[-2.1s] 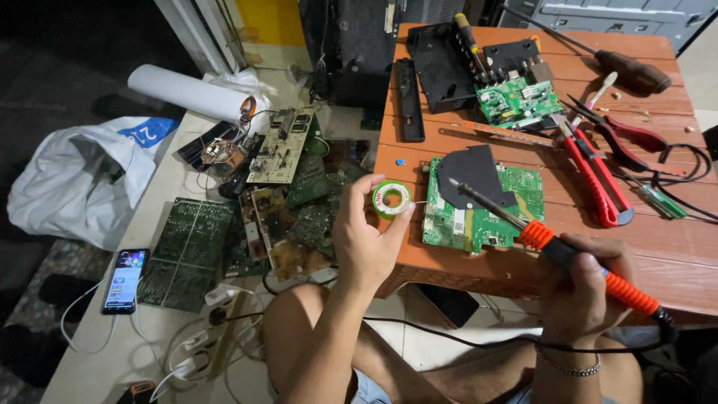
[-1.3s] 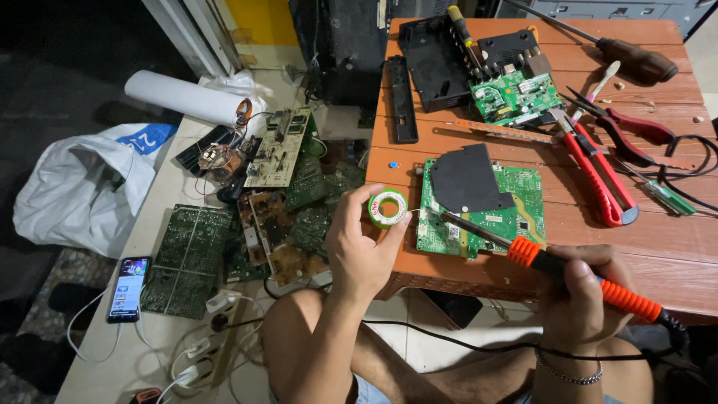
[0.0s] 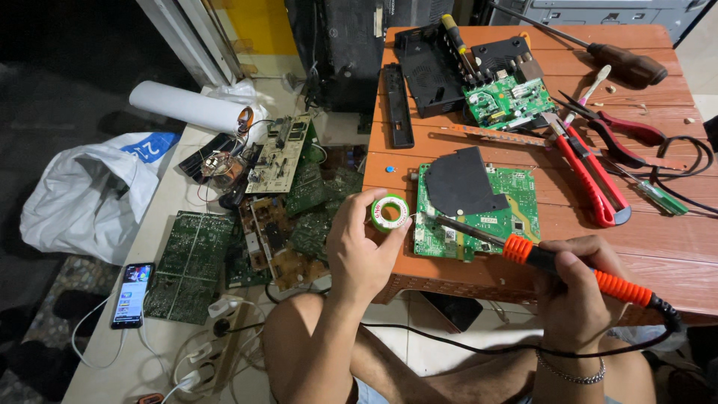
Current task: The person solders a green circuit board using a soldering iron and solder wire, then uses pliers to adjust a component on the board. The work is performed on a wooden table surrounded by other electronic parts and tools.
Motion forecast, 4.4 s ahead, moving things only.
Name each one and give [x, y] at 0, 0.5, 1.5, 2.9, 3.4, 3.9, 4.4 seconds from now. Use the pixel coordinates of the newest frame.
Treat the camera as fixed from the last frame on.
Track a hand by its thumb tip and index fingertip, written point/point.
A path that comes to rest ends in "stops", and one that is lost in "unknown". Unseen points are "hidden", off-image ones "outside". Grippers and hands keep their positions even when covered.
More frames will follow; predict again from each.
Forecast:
orange and black soldering iron: [518, 249] [517, 249] [517, 249] [517, 246] [512, 257] [510, 264] [512, 264]
right hand: [563, 258]/[547, 254] [563, 260]/[549, 257] [564, 263]/[549, 253] [564, 253]/[554, 256] [553, 274]/[549, 270] [551, 287]/[543, 265] [554, 288]/[542, 269]

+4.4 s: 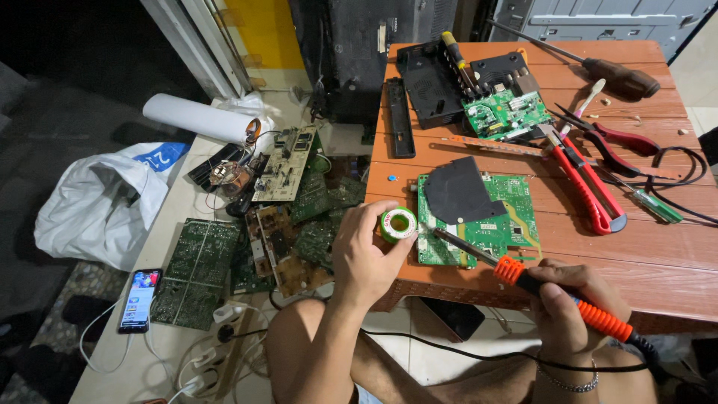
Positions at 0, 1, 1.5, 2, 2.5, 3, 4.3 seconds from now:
orange and black soldering iron: [509, 269] [512, 266] [481, 250] [489, 262] [524, 254] [509, 268] [498, 280]
green spool of solder wire: [398, 223] [393, 218] [419, 288] [420, 311] [363, 238] [363, 238] [372, 239]
left hand: [411, 232]/[396, 209] [407, 226]/[390, 205] [441, 295]/[423, 260] [455, 327]/[432, 292] [385, 242]/[352, 207] [380, 241]/[352, 219] [391, 243]/[366, 223]
right hand: [549, 292]/[538, 274] [553, 290]/[540, 271] [475, 297]/[478, 275] [482, 304]/[484, 288] [562, 293]/[550, 256] [558, 289]/[538, 274] [541, 297]/[525, 285]

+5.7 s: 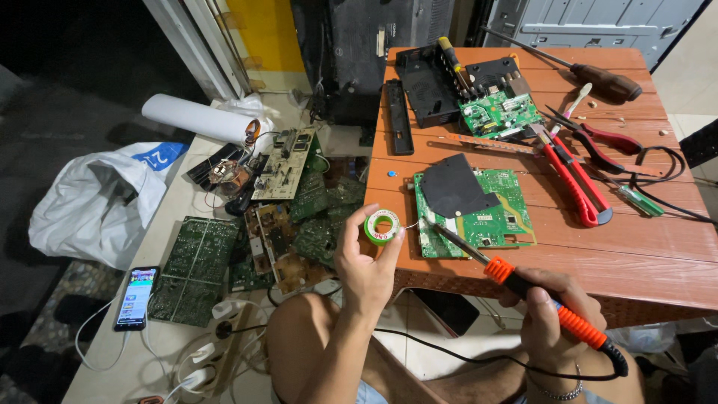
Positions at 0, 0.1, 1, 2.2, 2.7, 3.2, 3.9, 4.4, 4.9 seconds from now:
orange and black soldering iron: [499, 269] [500, 269] [500, 266] [499, 278] [495, 283] stops
green spool of solder wire: [381, 227] [382, 227] [385, 226] [395, 225] [396, 226] [400, 227] [402, 226] [403, 225] [378, 202]
left hand: [399, 230]/[378, 211] [398, 231]/[377, 211] [402, 230]/[380, 210] [412, 230]/[391, 209] [415, 232]/[394, 211] [416, 231]/[397, 212] [416, 230]/[399, 210] [419, 229]/[400, 210] [391, 206]/[378, 187]
right hand: [538, 287]/[524, 273] [539, 287]/[524, 273] [537, 280]/[524, 271] [534, 298]/[524, 284] [523, 307]/[517, 290] [529, 305]/[520, 289] [531, 306]/[522, 292] [528, 310]/[518, 287] [525, 308]/[515, 294]

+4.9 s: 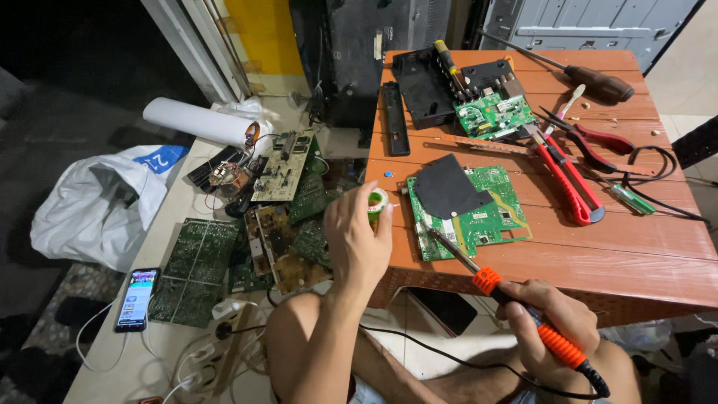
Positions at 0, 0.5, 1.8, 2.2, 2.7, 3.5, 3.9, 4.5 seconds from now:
orange and black soldering iron: [487, 281] [490, 281] [580, 313] [571, 314] [564, 317] [562, 316] [559, 313] [556, 312]
green circuit board with black plate: [467, 209] [467, 209] [479, 201] stops
left hand: [387, 204]/[375, 187] [385, 192]/[399, 165] [490, 249]/[469, 229] [485, 245]/[472, 224] stops
right hand: [518, 303]/[508, 290] [517, 308]/[507, 289] [617, 347]/[611, 320] [604, 347]/[596, 320] [596, 353]/[589, 329] [590, 350]/[583, 326] [584, 345]/[575, 325] [580, 343]/[570, 325]

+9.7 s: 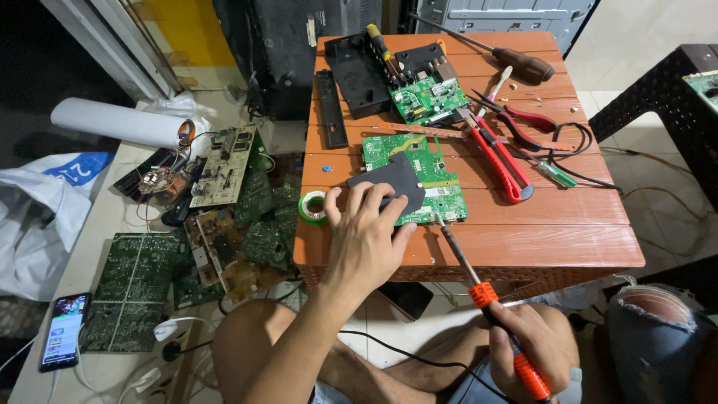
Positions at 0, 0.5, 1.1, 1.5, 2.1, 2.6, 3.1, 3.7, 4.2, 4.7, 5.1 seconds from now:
orange and black soldering iron: [484, 295] [470, 283] [248, 221] [453, 249] [492, 287] [482, 287] [482, 295] [477, 296] [469, 297] [472, 298] [474, 300]
left hand: [413, 224]/[404, 204] [397, 256]/[383, 216] [233, 363]/[238, 352] [254, 326]/[258, 317] [412, 223]/[409, 207] stops
right hand: [501, 322]/[499, 303] [484, 331]/[485, 292] [254, 241]/[258, 224] [478, 279]/[481, 257] [515, 315]/[512, 295] [505, 312]/[498, 294] [503, 320]/[496, 307] [499, 321]/[494, 310] [483, 326]/[480, 310] [488, 325]/[487, 310] [490, 326]/[488, 313]

